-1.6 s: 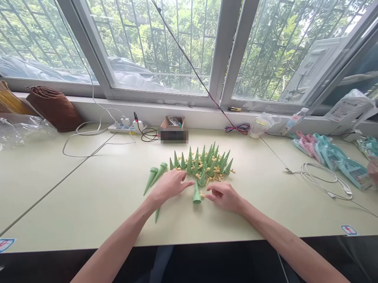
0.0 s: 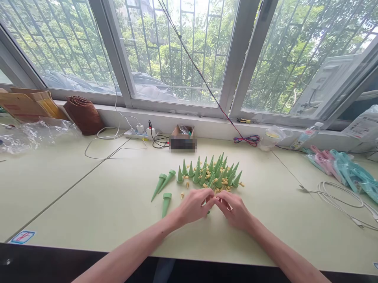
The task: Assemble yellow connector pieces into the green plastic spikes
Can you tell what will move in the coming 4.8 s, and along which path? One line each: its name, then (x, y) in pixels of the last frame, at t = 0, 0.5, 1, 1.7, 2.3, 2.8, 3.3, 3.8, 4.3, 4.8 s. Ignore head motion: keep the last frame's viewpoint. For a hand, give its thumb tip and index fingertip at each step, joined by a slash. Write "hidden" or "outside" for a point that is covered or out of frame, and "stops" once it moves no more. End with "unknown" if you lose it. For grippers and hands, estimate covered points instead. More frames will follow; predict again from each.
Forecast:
green plastic spike: (208, 208) (206, 203) (206, 204) (206, 199) (207, 189) (209, 189) (214, 186) stops
left hand: (215, 199)/(210, 203) (216, 202)/(209, 207) (216, 210)/(208, 207) (213, 203)/(209, 204) (211, 193)/(210, 190) (213, 196)/(212, 191) (215, 196)/(211, 182) (216, 197)/(213, 193) (218, 199)/(213, 195) (221, 201)/(215, 195)
right hand: (217, 201)/(215, 203) (219, 198)/(218, 201) (220, 197)/(217, 199) (221, 197)/(218, 198) (226, 194)/(222, 194) stops

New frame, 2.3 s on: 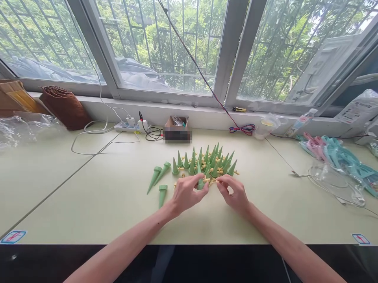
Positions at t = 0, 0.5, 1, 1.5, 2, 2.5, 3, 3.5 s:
green plastic spike: (200, 179) (203, 179) (207, 176) (208, 178) stops
left hand: (206, 183)/(205, 180) (208, 186)/(207, 181) (210, 186)/(205, 173) (211, 187)/(208, 183) (212, 188)/(208, 185) stops

